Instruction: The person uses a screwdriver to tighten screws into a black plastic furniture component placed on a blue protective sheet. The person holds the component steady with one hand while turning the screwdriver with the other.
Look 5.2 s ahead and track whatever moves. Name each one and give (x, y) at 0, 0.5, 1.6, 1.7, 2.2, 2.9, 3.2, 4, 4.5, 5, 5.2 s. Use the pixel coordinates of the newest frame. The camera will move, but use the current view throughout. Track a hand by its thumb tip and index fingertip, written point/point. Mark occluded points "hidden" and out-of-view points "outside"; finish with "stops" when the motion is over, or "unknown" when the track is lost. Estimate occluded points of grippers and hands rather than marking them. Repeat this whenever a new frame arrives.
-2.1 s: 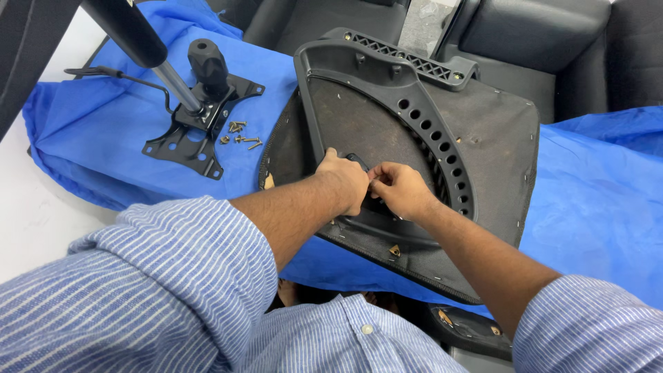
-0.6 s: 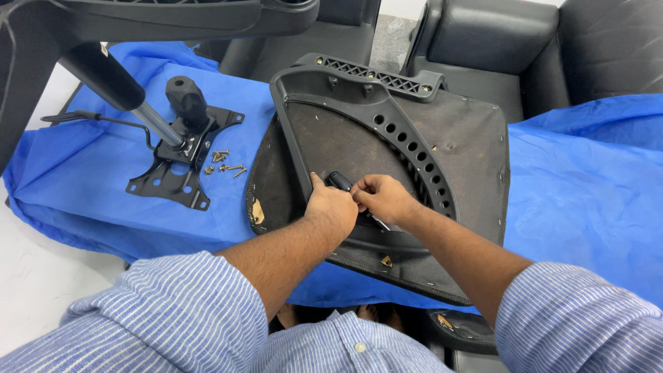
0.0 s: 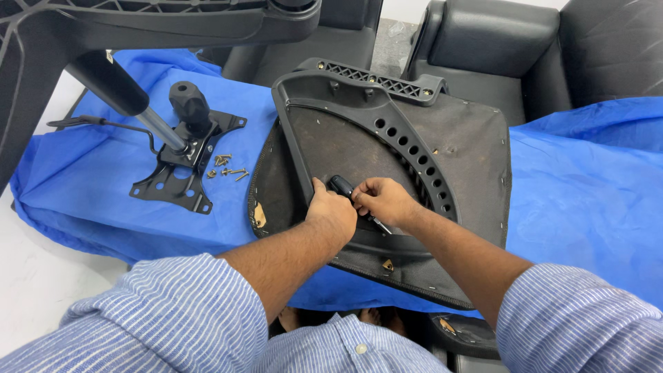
black-handled screwdriver: (353, 198) (353, 197) (353, 197) (352, 197) (353, 196) (352, 196) (353, 197) (355, 200) (357, 198) (368, 195) (361, 167)
left hand: (333, 235)/(333, 221) (340, 225)/(336, 214) (332, 235)/(335, 214) (339, 226)/(338, 214) (338, 227)/(334, 216) (346, 217)/(338, 209) (343, 216)/(341, 205) (353, 200)/(348, 193) (349, 197)/(357, 176) (342, 186)/(347, 172) (339, 166)/(338, 156)
right hand: (358, 198)/(355, 201) (356, 198)/(354, 201) (357, 198)/(353, 200) (357, 199)/(354, 201) (357, 197)/(354, 201) (356, 197)/(353, 200) (356, 191)/(353, 198) (357, 190)/(356, 200) (366, 186)/(364, 197) (398, 173)/(394, 181) (409, 161)/(406, 167)

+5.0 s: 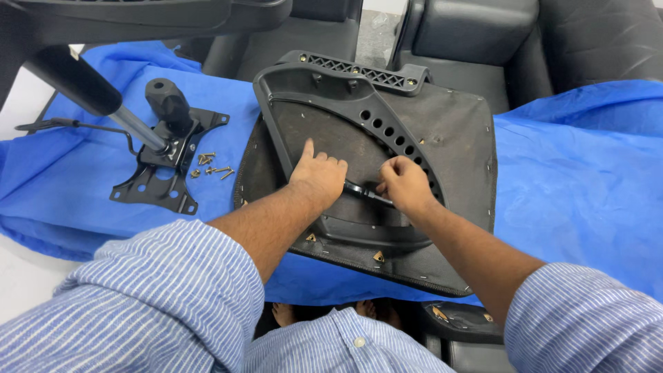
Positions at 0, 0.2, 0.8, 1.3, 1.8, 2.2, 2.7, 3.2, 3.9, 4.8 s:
black-handled screwdriver: (356, 190) (348, 163) (307, 141) (264, 146) (258, 173) (264, 189) (271, 189) (261, 161) (352, 166) (379, 155)
left hand: (330, 182)/(335, 168) (326, 162)/(325, 151) (300, 165)/(285, 159) (262, 170)/(256, 172) (239, 179)/(239, 182) (241, 181)/(240, 176) (199, 185)/(198, 180) (237, 172)/(239, 171) (348, 235)/(339, 223) (307, 239)/(307, 202)
right hand: (385, 166)/(382, 175) (396, 155)/(393, 161) (354, 171)/(358, 177) (312, 141)/(311, 147) (246, 158)/(246, 164) (252, 174)/(250, 181) (254, 177)/(254, 184) (255, 170)/(262, 141) (354, 188)/(356, 159) (391, 149)/(399, 141)

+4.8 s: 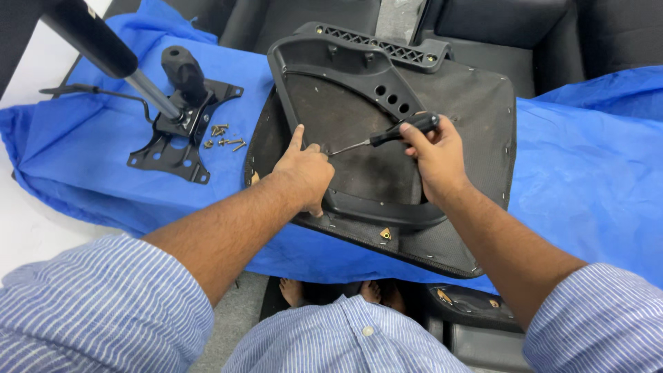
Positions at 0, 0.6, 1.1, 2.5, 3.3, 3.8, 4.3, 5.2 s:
black-handled screwdriver: (392, 134) (423, 143) (448, 172) (423, 147) (391, 135) (366, 130) (366, 132) (359, 133)
black plastic loop armrest with holes: (404, 108) (398, 110) (402, 113) (427, 109) (439, 116) (437, 120) (436, 120) (431, 118)
left hand: (313, 217)/(315, 179) (354, 232)/(348, 194) (319, 155)/(274, 140) (330, 170)/(326, 194) (331, 177)/(326, 193) (332, 182)/(330, 168) (334, 182)/(346, 168) (342, 186)/(341, 179)
right hand: (404, 127)/(414, 120) (426, 107)/(440, 107) (432, 142)/(445, 137) (449, 108)/(449, 119) (406, 95)/(413, 100) (358, 108)/(367, 95) (368, 116)/(370, 92) (355, 103)/(361, 95)

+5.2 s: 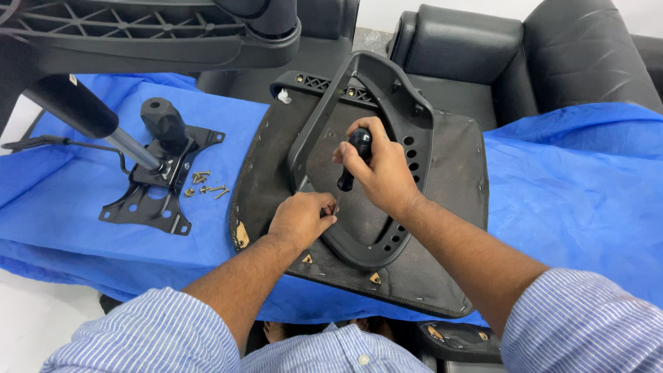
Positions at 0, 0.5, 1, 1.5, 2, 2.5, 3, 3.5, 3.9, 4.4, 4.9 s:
left hand: (334, 220)/(333, 213) (333, 220)/(331, 211) (347, 233)/(317, 188) (350, 234)/(322, 192) (318, 252)/(329, 218) (315, 254)/(325, 215) (318, 252)/(328, 213) stops
right hand: (345, 144)/(350, 136) (342, 140)/(348, 133) (337, 144)/(345, 141) (343, 146)/(351, 130) (335, 150)/(345, 124) (342, 143)/(342, 128) (344, 151)/(351, 141) (329, 156)/(350, 149) (347, 156)/(355, 148) (345, 162)/(358, 144) (331, 151)/(341, 141)

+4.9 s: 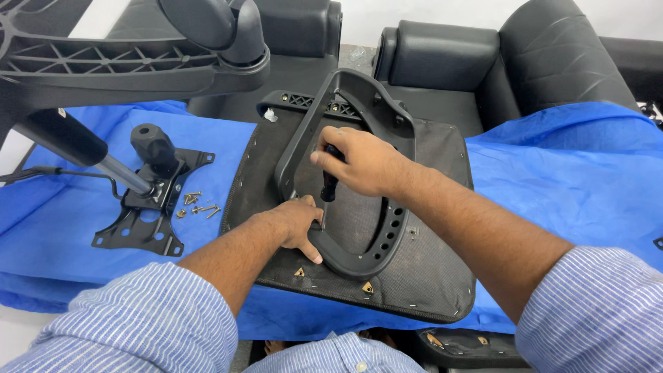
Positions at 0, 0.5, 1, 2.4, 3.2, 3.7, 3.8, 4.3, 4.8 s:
left hand: (316, 267)/(319, 226) (317, 266)/(320, 226) (320, 265)/(321, 224) (324, 265)/(325, 227) (321, 267)/(321, 226) (320, 267)/(318, 224) (324, 265)/(320, 224) (329, 263)/(316, 223) (335, 256)/(323, 209)
right hand: (316, 165)/(326, 154) (317, 161)/(327, 142) (318, 168)/(328, 139) (333, 168)/(332, 142) (316, 173)/(317, 142) (322, 168)/(320, 140) (320, 167)/(323, 139) (326, 169)/(328, 140) (338, 146)/(334, 141)

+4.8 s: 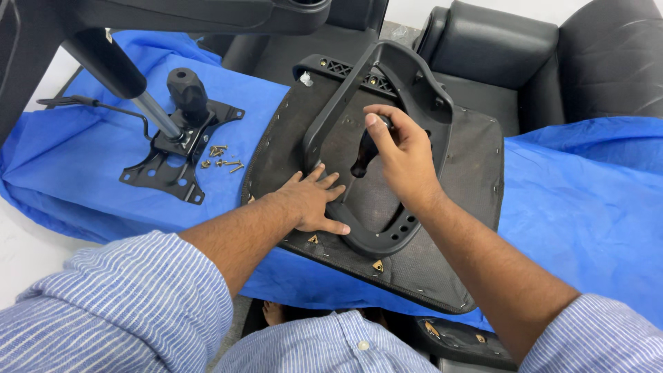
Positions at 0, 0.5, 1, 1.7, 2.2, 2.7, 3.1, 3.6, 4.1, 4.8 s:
right hand: (371, 119)/(366, 114) (382, 110)/(372, 122) (386, 109)/(362, 119) (381, 113)/(359, 122) (375, 109)/(365, 124) (370, 108)/(354, 127) (355, 126)/(355, 127) (345, 129)/(352, 116) (348, 126)/(349, 115) (352, 127)/(355, 110)

